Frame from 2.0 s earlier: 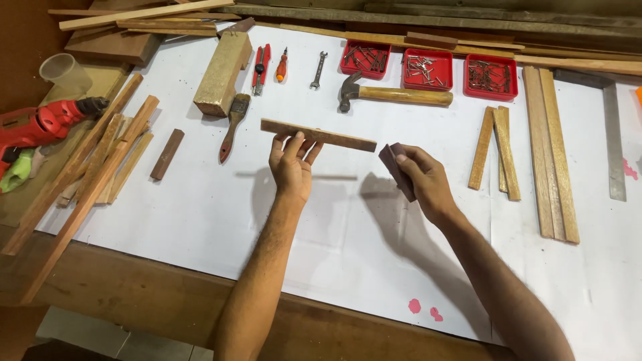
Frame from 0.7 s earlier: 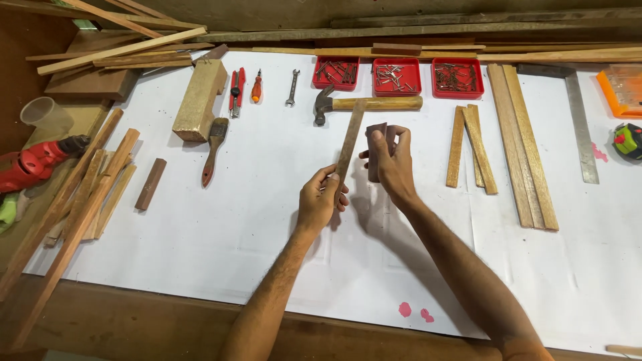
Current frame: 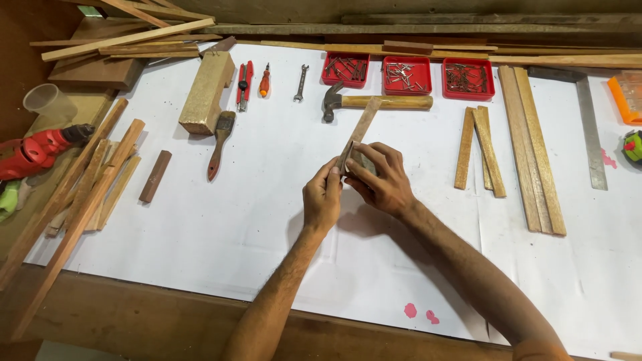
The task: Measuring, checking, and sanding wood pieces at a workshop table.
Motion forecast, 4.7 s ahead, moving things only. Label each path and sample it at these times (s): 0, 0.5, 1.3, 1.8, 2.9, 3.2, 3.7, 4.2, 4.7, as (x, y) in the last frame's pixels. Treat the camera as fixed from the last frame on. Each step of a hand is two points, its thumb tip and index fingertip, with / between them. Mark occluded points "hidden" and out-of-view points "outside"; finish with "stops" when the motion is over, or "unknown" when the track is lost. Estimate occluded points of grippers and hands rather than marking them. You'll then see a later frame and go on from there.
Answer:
grey-brown wood strip: (354, 140) (364, 145) (361, 150) (365, 147) (354, 136) (317, 117) (339, 134) (303, 136) (298, 134)
folded sandpaper: (348, 160) (400, 119) (395, 120) (372, 146) (366, 127) (351, 145) (352, 165) (347, 166) (334, 165)
left hand: (336, 169)/(342, 158) (341, 173)/(347, 163) (341, 172)/(346, 162) (342, 171)/(347, 161) (348, 169)/(352, 154) (338, 157)/(335, 144) (343, 155)/(338, 141) (315, 153)/(324, 153) (312, 154)/(322, 155)
right hand: (346, 183)/(349, 160) (383, 126)/(388, 118) (385, 125)/(389, 119) (361, 162)/(365, 146) (351, 148)/(354, 132) (350, 159)/(349, 147) (354, 179)/(353, 166) (345, 186)/(346, 173) (335, 182)/(334, 167)

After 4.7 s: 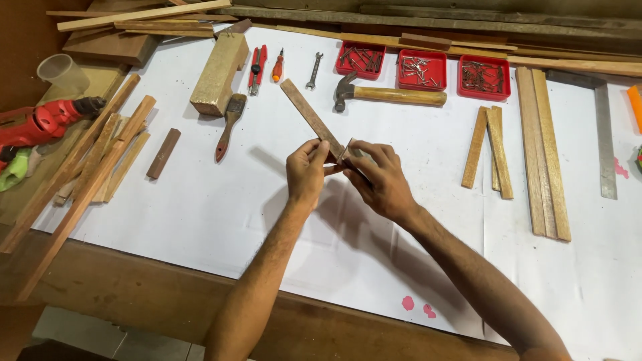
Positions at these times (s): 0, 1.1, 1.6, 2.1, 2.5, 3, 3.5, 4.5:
grey-brown wood strip: (314, 121) (352, 161) (318, 161) (281, 143) (282, 143) (280, 147) (272, 155) (272, 155)
folded sandpaper: (348, 155) (372, 139) (377, 128) (351, 133) (339, 135) (356, 136) (463, 150) (518, 131)
left hand: (325, 143)/(335, 145) (336, 178)/(341, 178) (318, 188)/(309, 176) (286, 163)/(273, 149) (286, 160)/(273, 157) (286, 161)/(270, 152) (366, 169)/(358, 161) (467, 148)/(457, 149)
right hand: (348, 172)/(347, 157) (367, 150)/(370, 136) (365, 133)/(367, 122) (349, 138)/(348, 129) (337, 138)/(336, 130) (356, 140)/(355, 131) (455, 153)/(453, 143) (519, 133)/(514, 129)

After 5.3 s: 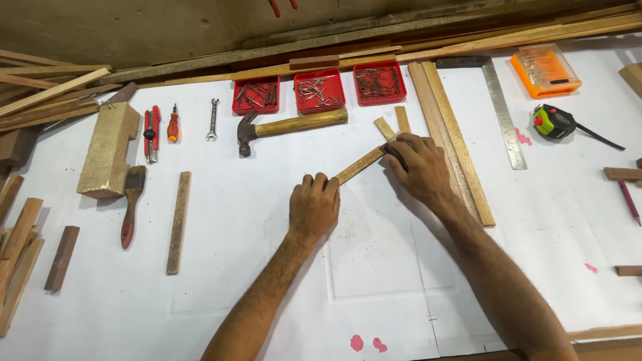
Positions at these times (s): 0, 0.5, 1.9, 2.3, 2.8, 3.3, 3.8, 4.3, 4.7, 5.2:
folded sandpaper: (393, 151) (365, 163) (351, 174) (364, 151) (345, 168) (357, 152) (352, 178) (317, 197) (333, 211) (287, 185)
golden-brown wood strip: (356, 167) (341, 180) (346, 177) (346, 180) (343, 183) (343, 183) (330, 197) (329, 206) (318, 201) (311, 201)
left hand: (337, 189)/(333, 181) (337, 192)/(334, 185) (337, 193)/(332, 187) (338, 197)/(334, 193) (339, 198)/(335, 188) (339, 198)/(335, 189) (303, 205)/(303, 202) (302, 203)/(304, 197) (287, 191)/(286, 190) (269, 185)/(269, 172)
right hand: (388, 161)/(392, 148) (360, 183)/(359, 170) (347, 194)/(349, 180) (364, 170)/(366, 158) (347, 190)/(347, 175) (358, 170)/(363, 158) (359, 199)/(356, 182) (330, 220)/(324, 201) (344, 234)/(338, 217) (298, 202)/(293, 188)

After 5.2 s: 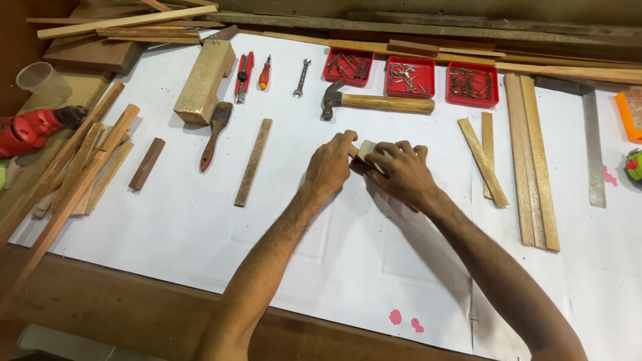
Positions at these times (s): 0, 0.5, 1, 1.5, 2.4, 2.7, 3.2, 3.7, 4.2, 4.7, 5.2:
folded sandpaper: (364, 156) (376, 165) (387, 173) (354, 144) (395, 165) (394, 154) (408, 175) (391, 138) (408, 175) (388, 142) (402, 162)
golden-brown wood strip: (382, 178) (383, 174) (386, 174) (383, 178) (415, 212) (411, 200) (408, 194) (407, 194) (409, 193) (409, 197) (409, 189)
left hand: (345, 152)/(351, 139) (345, 153)/(350, 151) (346, 152)/(353, 144) (335, 136)/(345, 121) (394, 196)/(378, 168) (407, 206)/(384, 176) (409, 203)/(379, 167) (406, 204)/(380, 165) (409, 201)/(381, 171) (407, 204)/(385, 167) (404, 199)/(384, 173)
right hand: (371, 176)/(368, 162) (384, 187)/(381, 172) (395, 195)/(392, 180) (360, 163)/(355, 149) (395, 188)/(393, 175) (396, 173)/(398, 159) (412, 197)/(409, 184) (393, 157)/(393, 146) (411, 198)/(410, 183) (389, 161)/(390, 149) (404, 183)/(402, 170)

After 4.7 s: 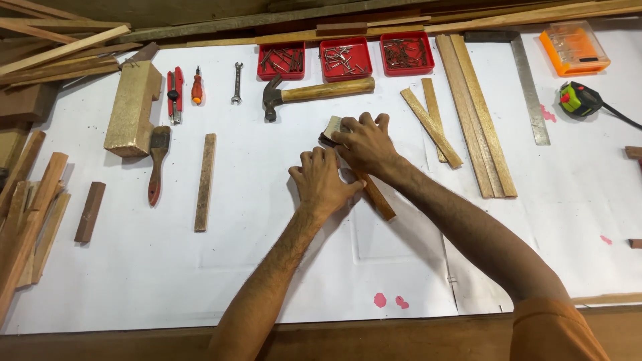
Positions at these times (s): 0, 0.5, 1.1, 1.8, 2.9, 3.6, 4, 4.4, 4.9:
folded sandpaper: (332, 131) (349, 149) (341, 141) (356, 152) (374, 133) (397, 99) (366, 136) (400, 103) (349, 158)
golden-brown wood strip: (364, 180) (362, 174) (365, 182) (363, 172) (357, 125) (373, 126) (350, 113) (379, 134) (314, 109)
left hand: (363, 188)/(334, 157) (359, 183)/(335, 163) (362, 188)/(329, 149) (362, 182)/(333, 157) (349, 120)/(352, 121) (367, 122)/(367, 123) (344, 111)/(345, 111) (374, 128)/(374, 131) (307, 104)/(308, 105)
right hand: (337, 150)/(336, 138) (355, 169)/(351, 156) (346, 163)/(342, 150) (363, 172)/(359, 158) (372, 139)/(373, 115) (393, 109)/(410, 72) (361, 158)/(361, 123) (398, 107)/(413, 76) (347, 174)/(347, 143)

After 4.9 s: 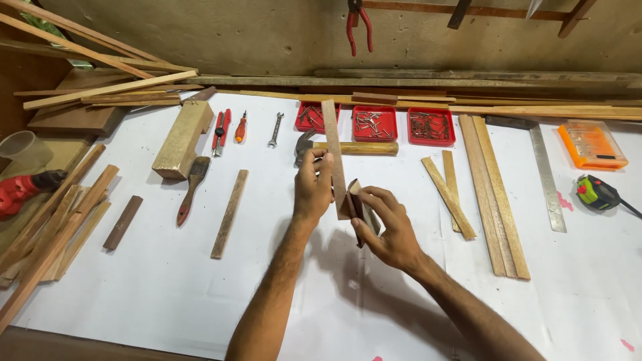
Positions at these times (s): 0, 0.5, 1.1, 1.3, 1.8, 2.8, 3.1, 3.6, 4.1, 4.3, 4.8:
folded sandpaper: (359, 211) (422, 165) (385, 181) (374, 193) (414, 161) (392, 182) (404, 170) (393, 187) (428, 164) (430, 168) (374, 202)
golden-brown wood strip: (335, 160) (386, 207) (371, 179) (362, 178) (370, 198) (367, 196) (370, 196) (375, 195) (378, 201) (367, 196) (363, 183)
left hand: (329, 156)/(330, 156) (383, 196)/(384, 200) (364, 173)/(373, 171) (356, 171)/(366, 173) (368, 188)/(377, 194) (364, 184)/(372, 188) (366, 188)/(375, 192) (372, 185)/(380, 187) (375, 194)/(382, 197) (369, 189)/(375, 190) (363, 177)/(363, 175)
right hand: (356, 225)/(359, 196) (415, 169)/(427, 148) (381, 194)/(388, 167) (369, 213)/(371, 184) (404, 179)/(412, 155) (386, 196)/(392, 171) (392, 193)/(399, 168) (386, 204)/(395, 179) (416, 177)/(431, 151) (424, 173)/(440, 148) (375, 205)/(381, 182)

